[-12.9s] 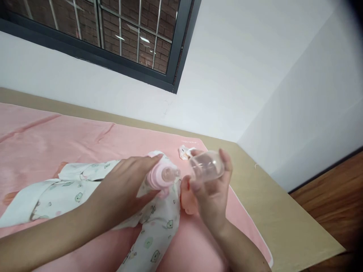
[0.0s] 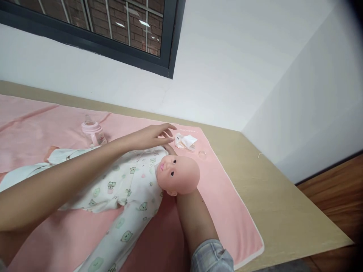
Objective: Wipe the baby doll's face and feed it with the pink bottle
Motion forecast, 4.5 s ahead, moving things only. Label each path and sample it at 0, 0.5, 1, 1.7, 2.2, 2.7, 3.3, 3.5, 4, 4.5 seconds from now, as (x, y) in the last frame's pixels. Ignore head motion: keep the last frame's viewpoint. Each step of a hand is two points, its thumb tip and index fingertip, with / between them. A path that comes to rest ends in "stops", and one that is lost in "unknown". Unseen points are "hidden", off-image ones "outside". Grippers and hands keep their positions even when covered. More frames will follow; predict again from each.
baby doll in white pajamas: hidden (117, 186) (121, 184) (125, 182) (123, 180) stops
white wipe: (190, 140) (190, 140) (190, 140) (190, 140) (192, 133) (165, 137) (157, 148) (157, 148) (153, 148) (153, 145)

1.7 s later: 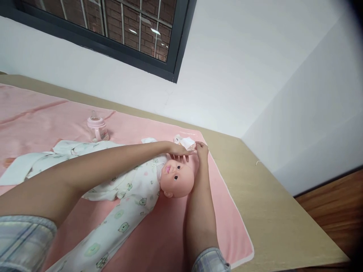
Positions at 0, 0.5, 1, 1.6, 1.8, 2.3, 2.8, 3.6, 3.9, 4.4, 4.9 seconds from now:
white wipe: (188, 143) (191, 135) (163, 135) (154, 145) (155, 145) (151, 144) (151, 143) (161, 171) (162, 171) (162, 166) (164, 164)
left hand: (197, 155)/(187, 163) (186, 142)/(183, 143) (164, 137)/(164, 119) (152, 143)/(159, 130) (150, 148)/(154, 144) (152, 147)/(157, 146) (155, 140)/(153, 142) (161, 170)/(156, 171) (161, 170)/(157, 171) (159, 166)/(156, 168) (163, 163)/(167, 167)
right hand: (198, 145)/(195, 142) (196, 135)/(194, 132) (171, 137)/(166, 126) (163, 139)/(161, 123) (163, 137)/(161, 123) (156, 140)/(152, 125) (175, 136)/(176, 125) (179, 149)/(178, 146) stops

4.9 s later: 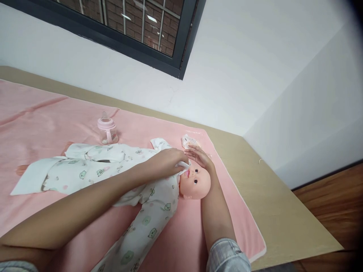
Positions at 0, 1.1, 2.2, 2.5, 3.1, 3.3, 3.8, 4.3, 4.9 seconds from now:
white wipe: (183, 167) (191, 167) (184, 164) (184, 168) (185, 168) (185, 167) (185, 163) (187, 163) (191, 166)
left hand: (183, 166)/(186, 169) (178, 169)/(193, 175) (179, 166)/(187, 171) (182, 173)/(186, 176) (182, 172)/(186, 175) (182, 171)/(186, 173) (181, 168)/(186, 170) (181, 165)/(187, 170) (177, 168)/(192, 173)

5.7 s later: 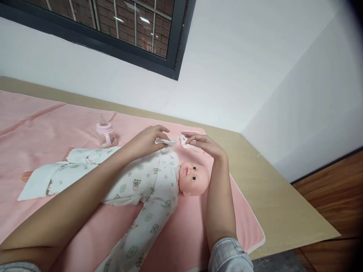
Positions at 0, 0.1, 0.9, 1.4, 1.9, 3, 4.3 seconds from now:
pink baby bottle: (106, 133) (106, 133) (106, 133) (106, 133) (106, 133) (105, 131) (169, 141)
clear bottle cap: hidden hidden (205, 153) (205, 153) (205, 153) (205, 153) (185, 132)
white wipe: (166, 142) (165, 141) (199, 144) (192, 138) (193, 141) (193, 141) hidden
left hand: (167, 144)/(170, 145) (166, 143)/(167, 144) (149, 131)/(150, 131) (132, 120)/(132, 120) (117, 114)/(115, 106) (115, 132)/(110, 125) (173, 147)/(176, 132)
right hand: (190, 143)/(186, 144) (186, 146)/(181, 147) (202, 143)/(200, 142) (196, 143)/(196, 135) (211, 145)/(208, 142) (203, 152)/(210, 148) (177, 138)/(185, 120)

